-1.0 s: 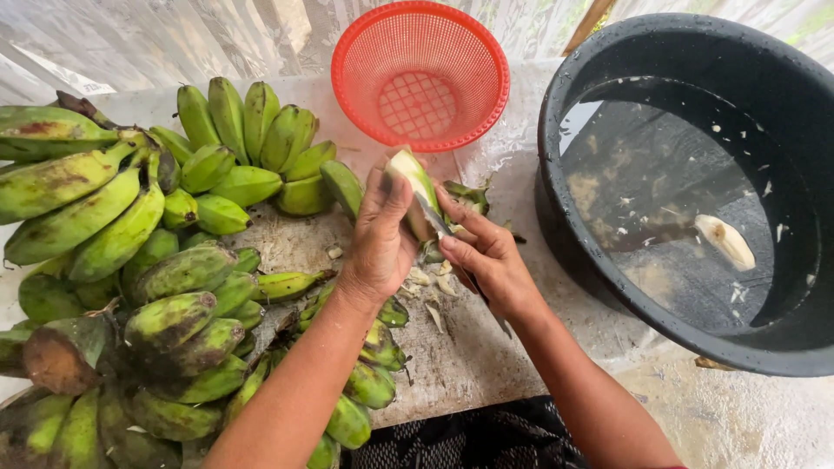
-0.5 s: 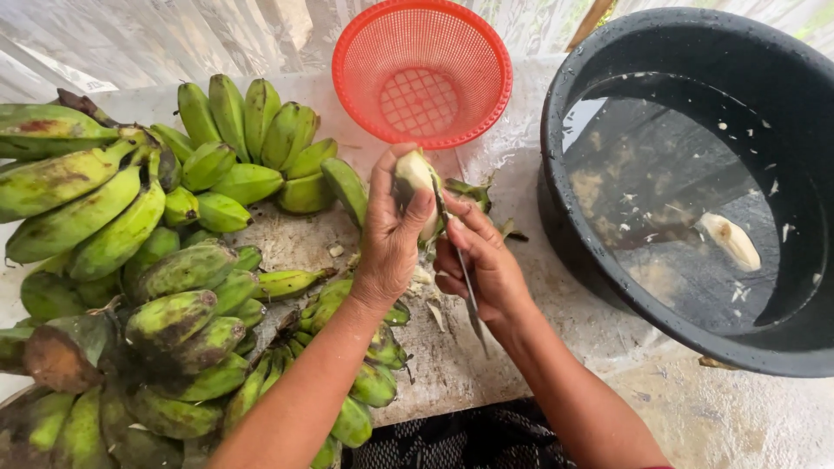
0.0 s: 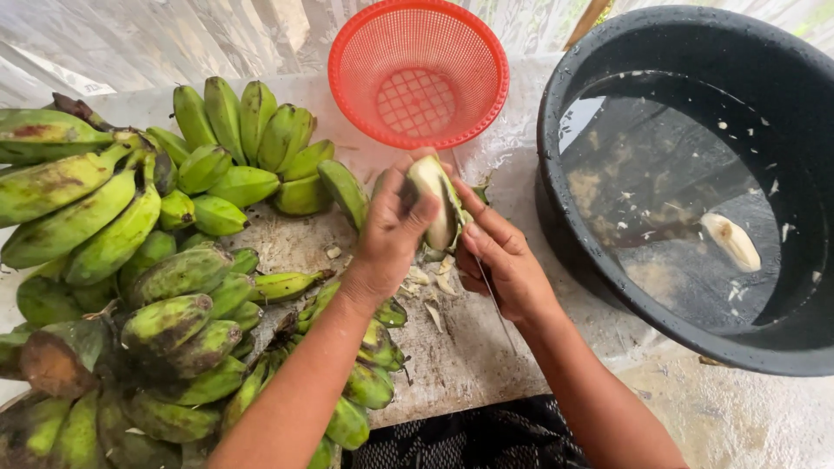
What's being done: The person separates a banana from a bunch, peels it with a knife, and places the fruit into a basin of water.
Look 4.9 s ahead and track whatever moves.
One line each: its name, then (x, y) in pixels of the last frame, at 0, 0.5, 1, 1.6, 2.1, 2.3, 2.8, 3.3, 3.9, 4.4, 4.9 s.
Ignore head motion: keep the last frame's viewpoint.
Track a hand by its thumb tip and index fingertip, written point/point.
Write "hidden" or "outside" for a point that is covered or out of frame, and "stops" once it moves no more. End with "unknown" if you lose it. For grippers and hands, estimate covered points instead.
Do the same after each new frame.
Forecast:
partly peeled green banana: (434, 199) (434, 197) (412, 197) (411, 204) (409, 208) (409, 208) (415, 205) (418, 194) (427, 194) (414, 198) (444, 206)
steel kitchen knife: (483, 272) (474, 254) (518, 247) (462, 265) (460, 263) (460, 263) (476, 287) (470, 266) (494, 252) (514, 263) (489, 249)
left hand: (436, 198)/(431, 152) (455, 207)/(425, 153) (394, 172)/(423, 158) (384, 176)/(415, 176) (381, 179)/(411, 174) (381, 179)/(409, 175) (398, 180)/(409, 170) (406, 186)/(415, 164) (424, 193)/(431, 154) (402, 180)/(421, 169) (449, 206)/(447, 173)
right hand: (470, 229)/(452, 188) (471, 214)/(453, 197) (505, 210)/(469, 201) (439, 278)/(449, 210) (439, 279)/(439, 218) (441, 281)/(439, 215) (464, 255)/(452, 226) (456, 251)/(452, 198) (489, 226)/(467, 209) (507, 238)/(480, 210) (477, 226)/(539, 159)

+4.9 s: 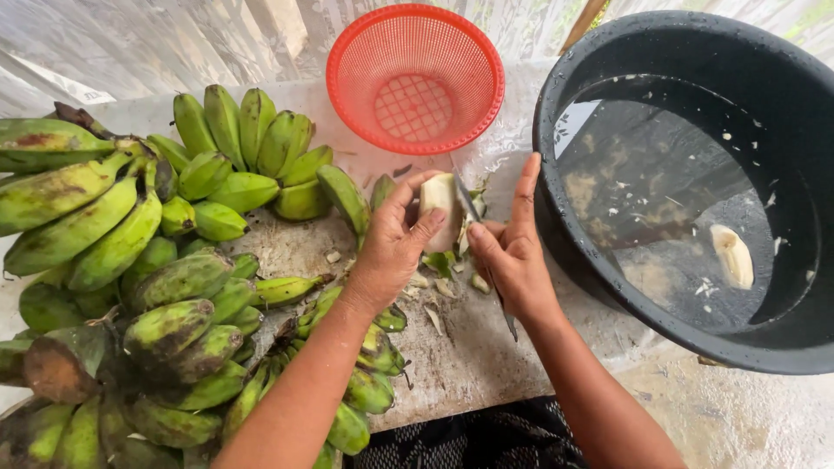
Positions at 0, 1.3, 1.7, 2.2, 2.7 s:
partly peeled green banana: (439, 211) (441, 223) (429, 210) (418, 203) (413, 196)
steel kitchen knife: (485, 253) (501, 246) (485, 275) (474, 276) (475, 274)
left hand: (444, 212)/(442, 179) (447, 223)/(448, 188) (419, 198)/(426, 172) (410, 197)/(411, 169) (407, 194)/(406, 163)
right hand: (472, 231)/(533, 163) (499, 202)/(476, 215) (473, 239)/(472, 186) (455, 239)/(450, 197) (456, 241)/(450, 192)

